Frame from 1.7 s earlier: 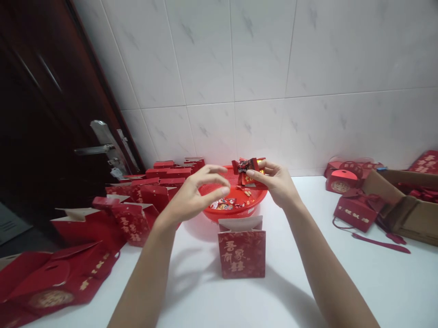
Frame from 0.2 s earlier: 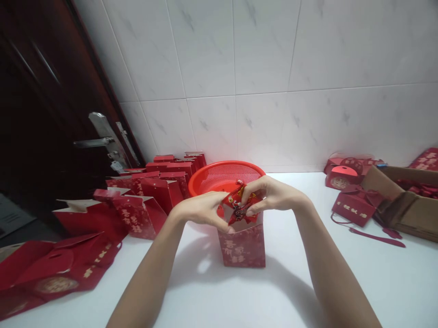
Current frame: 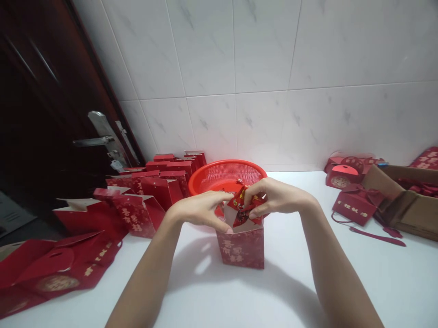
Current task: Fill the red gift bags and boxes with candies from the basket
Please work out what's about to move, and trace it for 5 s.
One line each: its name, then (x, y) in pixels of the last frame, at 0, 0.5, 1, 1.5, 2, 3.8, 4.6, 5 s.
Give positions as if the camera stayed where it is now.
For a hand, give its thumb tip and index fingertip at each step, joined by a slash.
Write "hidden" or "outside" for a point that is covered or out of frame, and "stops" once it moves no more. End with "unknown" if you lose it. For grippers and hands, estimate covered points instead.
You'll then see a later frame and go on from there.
red gift bag with gold characters: (242, 241) (242, 239) (242, 237) (239, 217) (236, 228) (236, 201) (253, 166) (255, 150)
handful of wrapped candies: (244, 206) (239, 223) (243, 235) hidden hidden hidden hidden hidden
right hand: (250, 218)/(248, 214) (248, 235)/(241, 245) (255, 234)/(248, 247) (246, 222)/(229, 237) (250, 242)/(222, 236) (246, 174)/(240, 164) (267, 150)/(260, 155) (271, 148)/(281, 133)

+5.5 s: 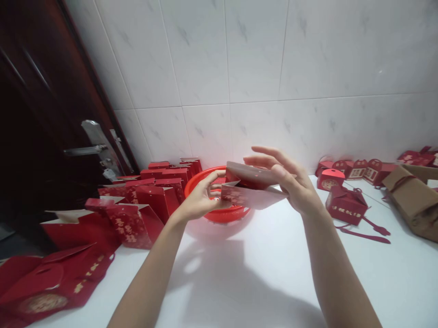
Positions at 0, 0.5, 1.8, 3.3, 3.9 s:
red gift bag with gold characters: (252, 186) (247, 201) (254, 231) (251, 231) (247, 234)
left hand: (236, 202)/(234, 174) (235, 202)/(235, 182) (238, 212)/(246, 194) (234, 214)/(240, 210) (233, 213)/(232, 216)
right hand: (271, 166)/(254, 149) (265, 198)/(263, 196) (256, 206)/(263, 213) (263, 210)/(264, 217) (253, 219)/(257, 220)

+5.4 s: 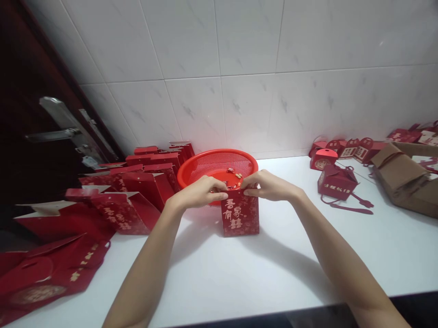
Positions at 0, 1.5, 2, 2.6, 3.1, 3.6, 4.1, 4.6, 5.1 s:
red gift bag with gold characters: (240, 212) (244, 214) (260, 196) (257, 213) (240, 234) (241, 244) (244, 230) (241, 229) (241, 227)
left hand: (230, 196)/(223, 203) (231, 197)/(219, 207) (225, 210)/(228, 198) (233, 218)/(229, 196) (224, 211)/(229, 220) (240, 257)/(229, 220) (238, 243)/(234, 215) (230, 210)/(227, 201) (225, 207)/(225, 201)
right hand: (248, 192)/(248, 198) (251, 192)/(246, 195) (278, 179)/(274, 187) (270, 189)/(274, 200) (243, 225)/(236, 212) (259, 227)/(239, 233) (258, 216)/(243, 226) (257, 199)/(243, 203) (249, 206)/(245, 206)

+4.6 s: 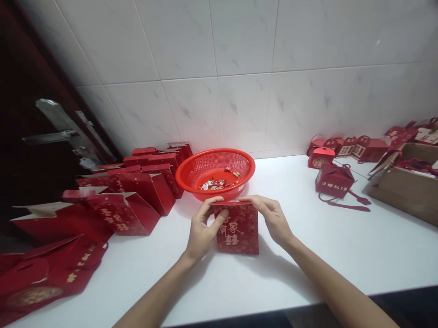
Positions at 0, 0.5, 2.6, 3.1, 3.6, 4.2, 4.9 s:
red gift bag with gold characters: (237, 228) (236, 225) (320, 176) stops
red gift bag with gold characters: (124, 214) (124, 214) (124, 214) (124, 214) (124, 214) (130, 217) (218, 219)
right hand: (253, 198)/(239, 202) (245, 205)/(242, 206) (259, 197)/(255, 197) (259, 197)/(254, 199) (257, 198)/(253, 199) (256, 199)/(251, 201) (239, 226)/(236, 198)

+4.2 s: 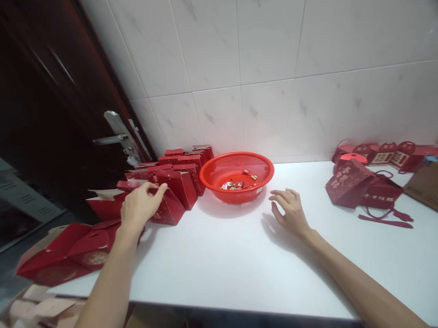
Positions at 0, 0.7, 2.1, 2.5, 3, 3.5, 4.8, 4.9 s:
red gift bag with gold characters: (164, 206) (238, 215) (245, 218) (244, 218) (244, 218) hidden (243, 218) (243, 215)
left hand: (164, 185)/(158, 190) (213, 199)/(223, 196) unknown
right hand: (275, 201)/(269, 202) (257, 224)/(255, 198) (257, 237)/(249, 205) stops

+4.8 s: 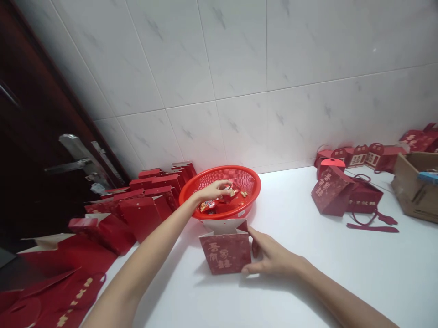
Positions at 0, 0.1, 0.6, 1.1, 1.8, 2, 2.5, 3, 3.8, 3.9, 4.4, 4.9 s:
bunch of red and white candy packets: (228, 192) (231, 190) (228, 190) (237, 189) (237, 176) (236, 178) (231, 183) (232, 183) (230, 183) (231, 184) (231, 187) (231, 189)
red and gold candy packet: hidden hidden hidden hidden (212, 178) (218, 179) (221, 184) (214, 180) (218, 188) (220, 189) (224, 194) (224, 197)
left hand: (233, 193)/(235, 188) (231, 190)/(232, 184) (226, 186)/(226, 177) (231, 189)/(234, 178) (210, 177)/(207, 172) (218, 181)/(214, 175) (223, 189)/(222, 183) (218, 182)/(213, 184) (220, 188)/(217, 182) (222, 190)/(219, 187) (226, 202)/(221, 198) (226, 199)/(219, 196)
right hand: (245, 275)/(234, 227) (245, 273)/(234, 226) (259, 217)/(255, 211) (247, 192)/(249, 181) (239, 179)/(241, 177) (234, 178)/(238, 177) (225, 184)/(230, 180) (225, 185)/(230, 181) (225, 185)/(231, 181) (225, 182)/(232, 181) (226, 180)/(233, 184) (226, 176)/(233, 182)

